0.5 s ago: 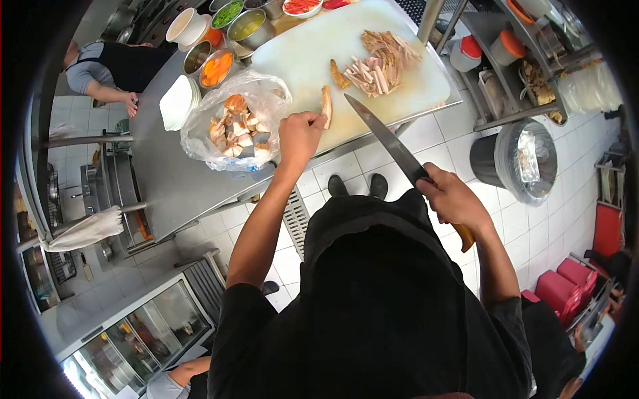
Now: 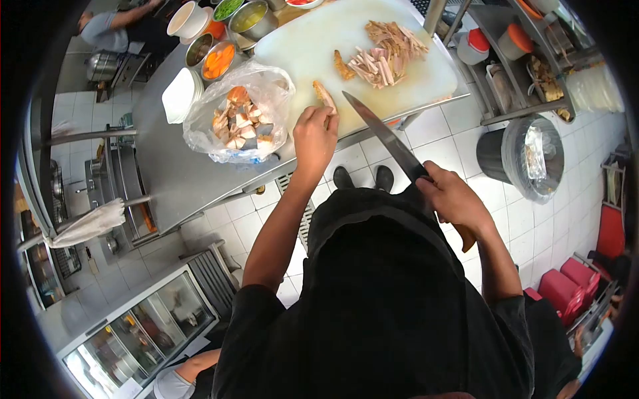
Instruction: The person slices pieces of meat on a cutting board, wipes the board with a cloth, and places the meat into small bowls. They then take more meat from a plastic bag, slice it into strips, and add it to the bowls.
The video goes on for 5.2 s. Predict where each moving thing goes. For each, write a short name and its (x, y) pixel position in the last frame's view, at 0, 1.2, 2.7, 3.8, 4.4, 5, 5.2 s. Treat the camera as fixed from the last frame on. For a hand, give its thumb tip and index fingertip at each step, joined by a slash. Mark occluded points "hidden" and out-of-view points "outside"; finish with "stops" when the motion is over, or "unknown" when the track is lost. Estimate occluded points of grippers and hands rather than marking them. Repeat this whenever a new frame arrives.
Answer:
large knife with yellow handle: (404, 159) (399, 160) (384, 143) (373, 148) (373, 150) (370, 145) (369, 141)
long pale strip of meat: (324, 97) (317, 100) (320, 93) hidden (309, 89) (264, 86) (283, 100)
left hand: (336, 114)/(328, 106) (326, 113)/(317, 102) (318, 99)/(316, 92) (318, 98)/(325, 93) (309, 95)/(312, 86) (245, 90)/(239, 80) (265, 101)/(261, 88)
right hand: (421, 182)/(427, 188) (417, 181)/(424, 179) (388, 153)/(386, 157) (372, 152)/(376, 158) stops

